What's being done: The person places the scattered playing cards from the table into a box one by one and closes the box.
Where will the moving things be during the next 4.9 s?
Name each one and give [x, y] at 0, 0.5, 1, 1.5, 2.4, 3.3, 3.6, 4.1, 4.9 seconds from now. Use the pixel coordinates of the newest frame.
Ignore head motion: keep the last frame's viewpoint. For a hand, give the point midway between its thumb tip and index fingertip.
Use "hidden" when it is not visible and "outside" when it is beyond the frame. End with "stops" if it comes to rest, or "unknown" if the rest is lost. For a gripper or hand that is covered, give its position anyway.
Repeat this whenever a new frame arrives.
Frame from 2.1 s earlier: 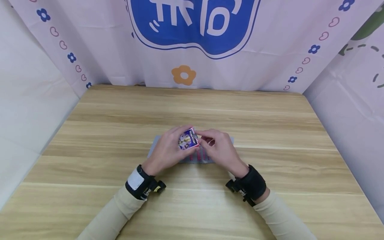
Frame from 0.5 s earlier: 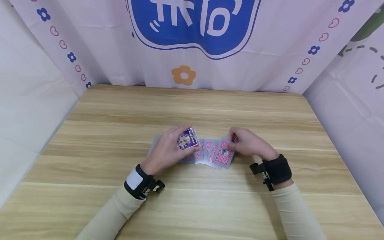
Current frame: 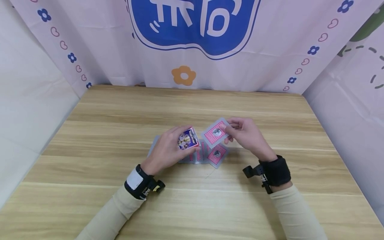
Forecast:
pink-backed playing card: [217, 133] [213, 133] [207, 134] [200, 133] [195, 134] hidden hidden hidden hidden
pink-backed playing card: [217, 155] [217, 155] [217, 155] [217, 155] [217, 155] [216, 155] [215, 155] [220, 147] [218, 126]
right hand: [217, 126] [212, 126] [205, 130] [201, 130] [193, 137] [207, 141] [214, 152] [216, 145] [210, 118]

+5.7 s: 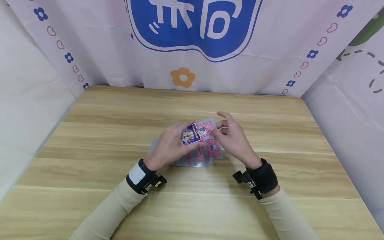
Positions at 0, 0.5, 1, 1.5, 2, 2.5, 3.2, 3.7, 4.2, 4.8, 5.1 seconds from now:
pink-backed playing card: [213, 148] [213, 148] [213, 148] [213, 148] [214, 149] [219, 150] [217, 130] [215, 128] [207, 131] [200, 132] [199, 132]
right hand: [208, 121] [202, 131] [197, 132] [199, 132] [206, 146] [211, 147] [212, 122] [213, 119] [203, 124] [199, 129] [197, 130]

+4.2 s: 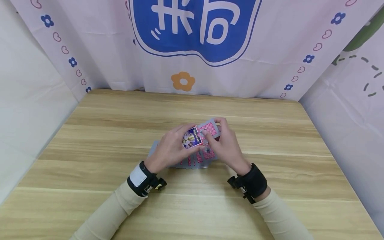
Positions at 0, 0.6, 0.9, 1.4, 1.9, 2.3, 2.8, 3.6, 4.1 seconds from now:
pink-backed playing card: [206, 131] [200, 132] [199, 132] hidden hidden hidden hidden hidden hidden
pink-backed playing card: [208, 152] [208, 152] [208, 152] [208, 152] [207, 149] [208, 151] [211, 152] [213, 128] [209, 128]
right hand: [203, 125] [199, 131] [197, 132] [197, 133] [202, 143] [202, 147] [210, 141] [216, 120] [213, 123]

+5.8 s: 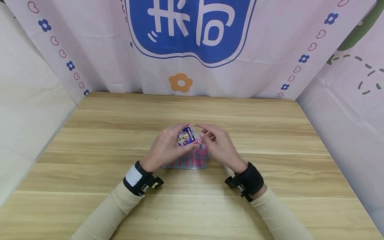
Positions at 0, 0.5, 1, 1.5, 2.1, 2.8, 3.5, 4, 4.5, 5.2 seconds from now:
purple playing card box: [187, 137] [188, 137] [187, 137] [187, 137] [187, 138] [186, 138] [188, 138] [188, 139] [187, 139] [161, 134]
pink-backed playing card: [202, 149] [204, 148] [204, 154] [213, 127] [208, 127] [200, 132] [198, 133] [195, 134] hidden hidden
left hand: [188, 135] [189, 136] [188, 136] [188, 136] [190, 136] [189, 136] [189, 137] [189, 137] [188, 137] [165, 134]
right hand: [193, 131] [194, 147] [198, 145] [212, 118] [206, 121] [202, 127] [198, 132] [193, 134] [191, 136] [192, 160]

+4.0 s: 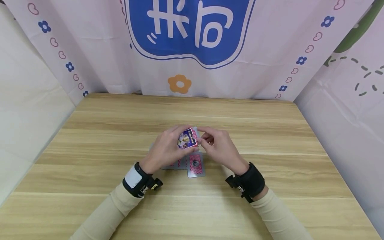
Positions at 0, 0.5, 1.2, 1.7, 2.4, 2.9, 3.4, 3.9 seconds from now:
purple playing card box: [187, 139] [186, 140] [160, 135] [161, 138] stops
pink-backed playing card: [196, 164] [196, 164] [197, 164] [199, 168] [193, 135] [183, 128] stops
left hand: [188, 138] [187, 137] [164, 135] stops
right hand: [192, 135] [190, 136] [191, 161] [196, 162] [192, 126] [184, 120] stops

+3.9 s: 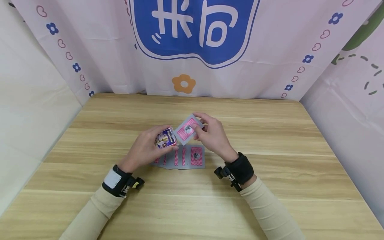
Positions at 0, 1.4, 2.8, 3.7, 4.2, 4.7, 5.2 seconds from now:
pink-backed playing card: [188, 129] [179, 134] hidden hidden hidden hidden hidden
pink-backed playing card: [196, 156] [196, 156] [196, 156] [199, 154] [198, 144] [191, 133] [189, 132]
right hand: [187, 120] [179, 130] [180, 139] [196, 154] [191, 137] [187, 127] [185, 128]

